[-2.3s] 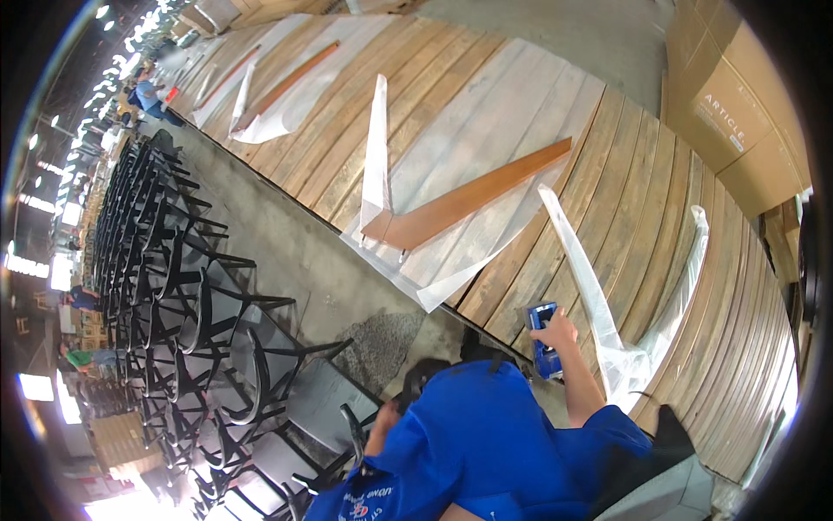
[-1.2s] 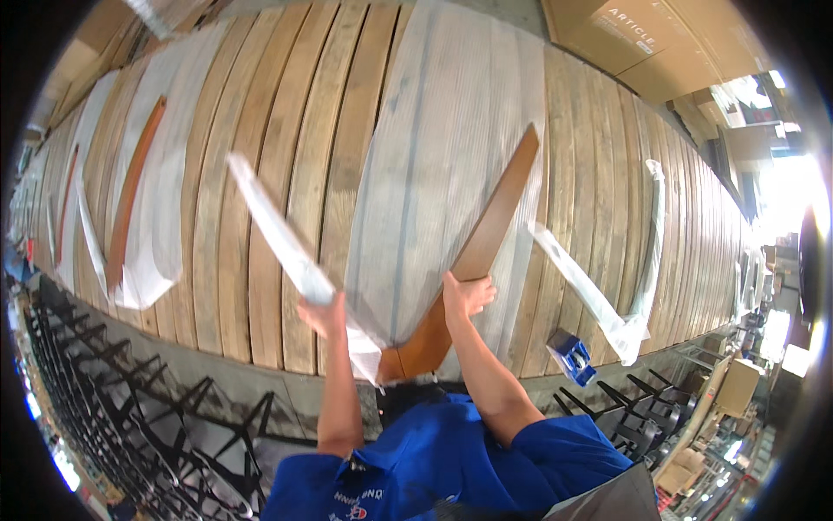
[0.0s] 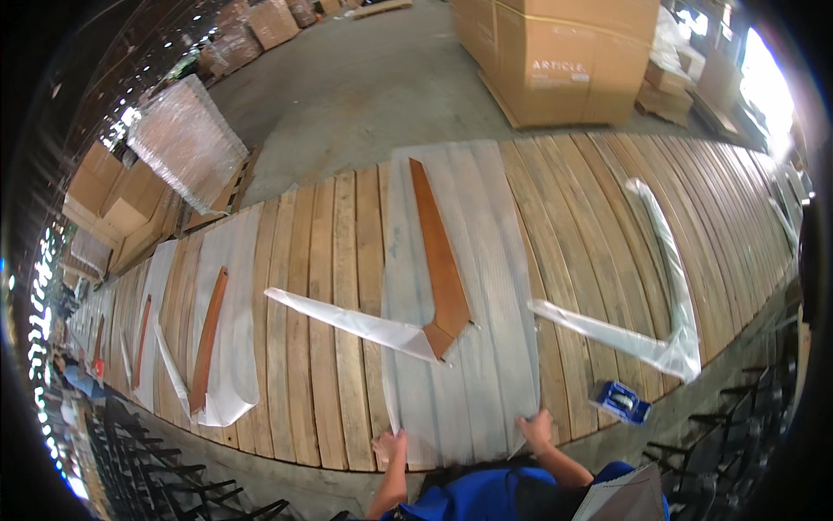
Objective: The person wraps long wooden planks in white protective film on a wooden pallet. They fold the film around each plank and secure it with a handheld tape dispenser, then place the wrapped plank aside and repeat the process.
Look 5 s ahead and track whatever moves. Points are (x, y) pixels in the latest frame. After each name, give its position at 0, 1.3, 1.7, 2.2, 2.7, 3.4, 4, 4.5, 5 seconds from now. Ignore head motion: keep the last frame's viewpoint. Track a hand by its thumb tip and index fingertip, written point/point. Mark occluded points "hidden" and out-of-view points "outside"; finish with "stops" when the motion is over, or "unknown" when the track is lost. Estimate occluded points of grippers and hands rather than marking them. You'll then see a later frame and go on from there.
V-shaped wooden piece: (446, 293) (446, 293) (446, 293) (446, 293) (437, 282) (401, 288) (326, 325) (324, 350) (298, 359)
white protective film sheet: (462, 306) (452, 276) (431, 247) (413, 273) (432, 268) (471, 224) (369, 197) (323, 216) (272, 256)
left hand: (404, 433)/(390, 435) (465, 323)/(466, 310) (455, 320)/(458, 304) (458, 371)/(455, 352) (462, 319)/(439, 297) (403, 277)/(414, 263) (360, 340)/(365, 313) (350, 360)/(351, 328) (317, 357)/(326, 331)
right hand: (518, 420)/(538, 415) (503, 340)/(517, 343) (459, 338)/(460, 328) (452, 376)/(450, 369) (439, 275)/(466, 257) (414, 307)/(446, 282) (342, 138)/(324, 148) (272, 182)/(288, 181) (179, 364)/(176, 356)

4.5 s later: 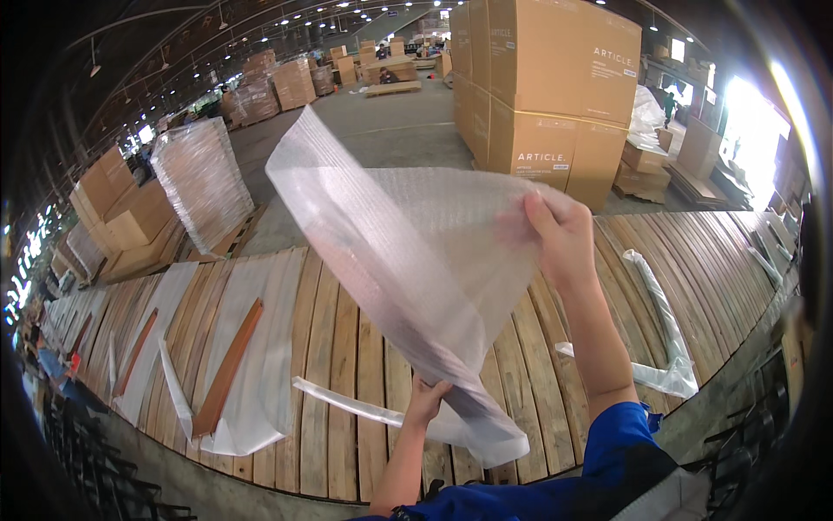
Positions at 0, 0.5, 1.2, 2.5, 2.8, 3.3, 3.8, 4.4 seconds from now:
blue tape dispenser: (640, 418) (640, 418) (640, 418) (640, 418) (640, 418) (647, 424) (583, 419) (579, 423)
V-shaped wooden piece: (442, 365) (434, 367) (382, 396) (448, 452) (439, 434) (453, 419) (438, 424) (418, 433)
white protective film sheet: (416, 260) (356, 294) (354, 311) (401, 417) (396, 412) (395, 409) (379, 411) (356, 401)
left hand: (450, 381)/(441, 358) (434, 372)/(434, 353) (376, 386)/(395, 372) (334, 395)/(299, 358) (317, 398)/(276, 353) (294, 372)/(289, 344) (275, 394)/(278, 361) (303, 402)/(299, 363)
right hand: (517, 202)/(508, 207) (304, 360)/(304, 351) (356, 322)/(360, 328) (313, 417)/(337, 434) (451, 443)/(456, 445) (627, 431)/(640, 403) (570, 411)/(584, 415) (576, 430)/(574, 437)

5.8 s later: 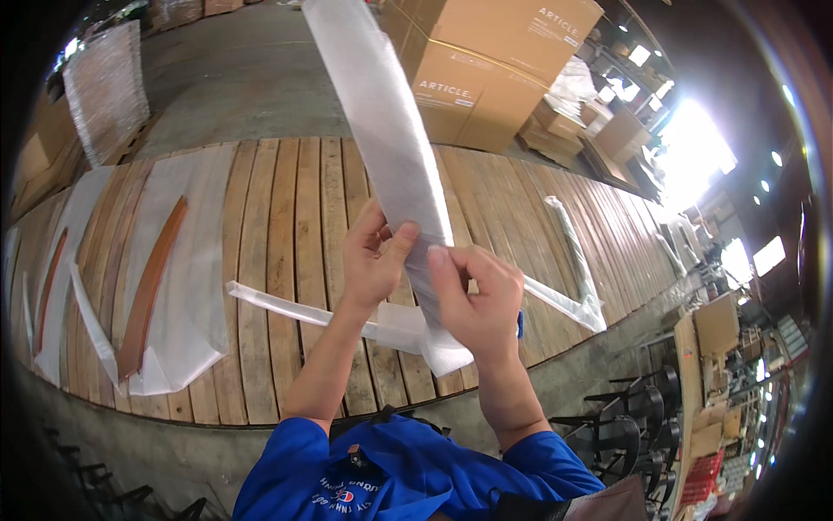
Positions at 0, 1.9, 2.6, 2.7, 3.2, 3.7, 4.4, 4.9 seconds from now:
V-shaped wooden piece: (427, 267) (437, 315) (430, 321) stops
white protective film sheet: (406, 195) (438, 298) (435, 301) (434, 298) (424, 300) (423, 302) (431, 302) (435, 294)
left hand: (414, 229)/(409, 203) (409, 336)/(402, 334) (410, 338)/(405, 338) (411, 340)/(404, 339) (405, 350)/(399, 348) (400, 354)/(395, 347) (409, 363)/(405, 350) (417, 359)/(413, 349)
right hand: (440, 254)/(446, 265) (439, 313)/(445, 321) (402, 364)/(406, 349) (397, 365)/(401, 349) (504, 353)/(506, 351) (508, 351)/(505, 358) (480, 384)/(483, 391) (410, 340)/(417, 332)

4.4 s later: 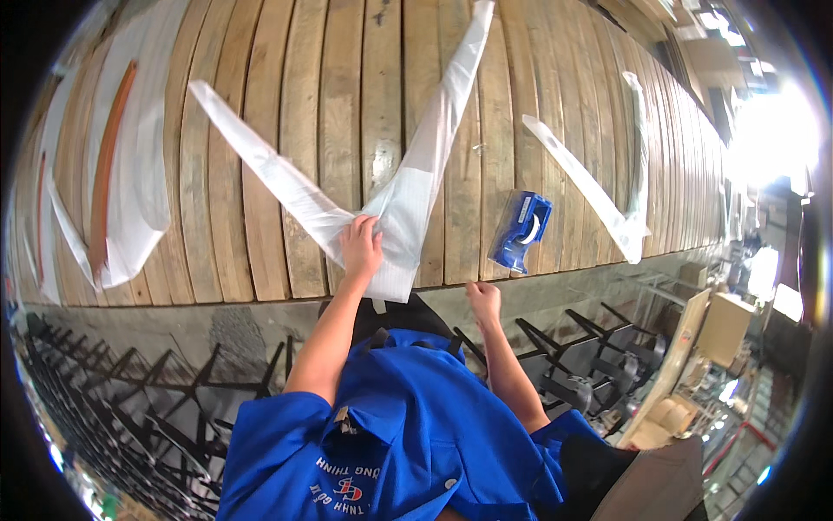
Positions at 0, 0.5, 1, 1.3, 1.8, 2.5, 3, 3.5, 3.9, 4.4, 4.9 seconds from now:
V-shaped wooden piece: (411, 189) (411, 189) (411, 189) (410, 187) (427, 218) (654, 490) (721, 396) (707, 271) (684, 213) (677, 262) (593, 208)
white protective film sheet: (426, 156) (446, 148) (440, 159) (442, 153) (454, 183) (612, 464) (674, 421) (697, 236) (648, 165) (646, 183) (646, 162)
left hand: (377, 236)/(373, 219) (387, 234)/(385, 219) (382, 240)/(382, 224) (293, 169)/(255, 185) (280, 196)/(238, 196) (587, 471)/(619, 475) (648, 358)/(666, 303) (603, 243)/(597, 219) (594, 203)/(576, 190) (737, 406)/(747, 363) (693, 497)/(705, 469)
right hand: (468, 279)/(470, 286) (385, 205)/(399, 192) (416, 220)/(438, 231) (420, 173)/(450, 188) (412, 220)/(453, 231) (607, 453)/(611, 445) (668, 409)/(671, 413) (675, 254)/(686, 264) (647, 193)/(656, 195) (622, 229)/(628, 216) (545, 239)/(543, 217)

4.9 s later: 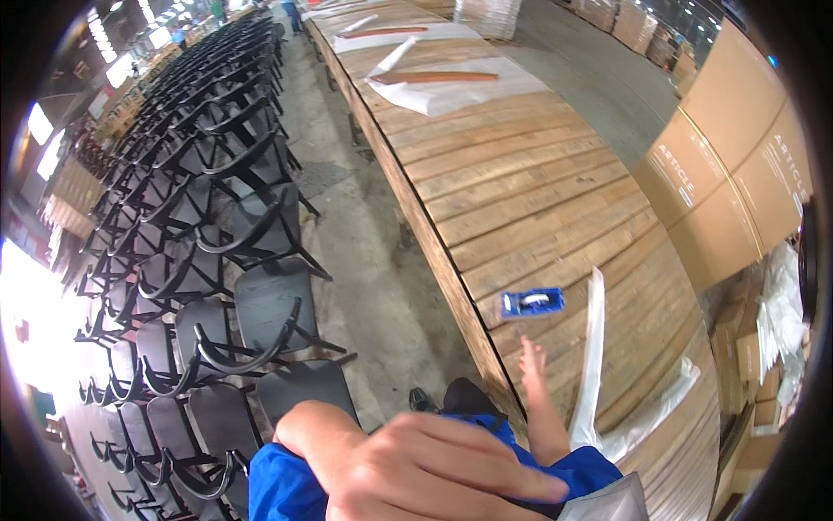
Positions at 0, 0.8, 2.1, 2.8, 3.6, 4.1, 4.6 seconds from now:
blue tape dispenser: (532, 302) (504, 266) (429, 156) stops
V-shaped wooden piece: (410, 77) (410, 77) (410, 77) (409, 89) (414, 71) (436, 62) (441, 71)
white protective film sheet: (456, 86) (456, 86) (459, 108) (465, 120) stops
left hand: outside (345, 319)/(346, 322) (371, 101)/(372, 103) (391, 80)/(381, 80) (397, 75)/(387, 77) (409, 69)/(401, 73) (387, 88)/(398, 85)
right hand: (524, 340)/(535, 346) (500, 268)/(524, 277) (393, 94)/(410, 93) (367, 130)/(364, 139) (421, 83)/(430, 91) (445, 77)/(460, 78) (432, 89)/(444, 92)

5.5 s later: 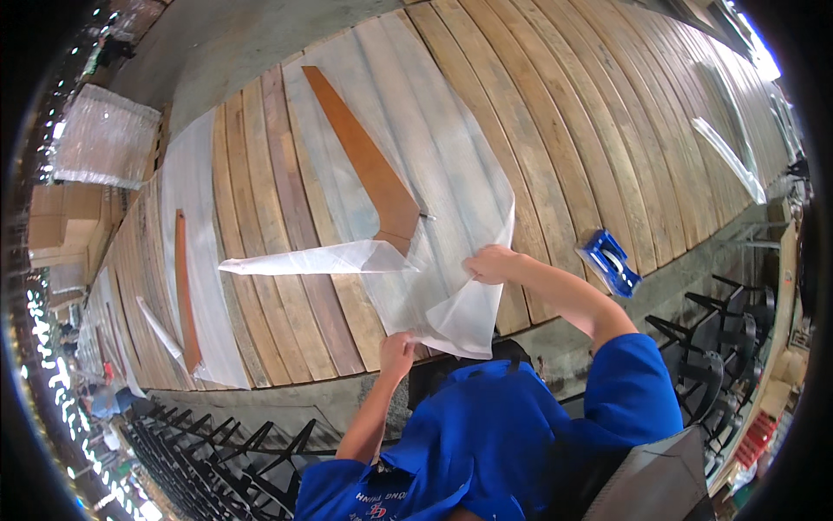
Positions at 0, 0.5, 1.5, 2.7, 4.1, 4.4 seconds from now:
V-shaped wooden piece: (393, 202) (393, 202) (393, 202) (391, 194) (274, 219) (257, 246)
white protective film sheet: (416, 189) (386, 174) (393, 152) (368, 173) (299, 84) (258, 85)
left hand: (408, 343)/(409, 340) (309, 257)/(311, 260) (417, 194)/(412, 182) (407, 214)/(381, 199) (276, 256)/(282, 223) (258, 273)/(256, 234)
right hand: (477, 277)/(474, 268) (425, 135)/(429, 133) (458, 183)/(460, 178) (379, 179)/(392, 166) (186, 36)/(179, 53) (133, 21)/(146, 34)

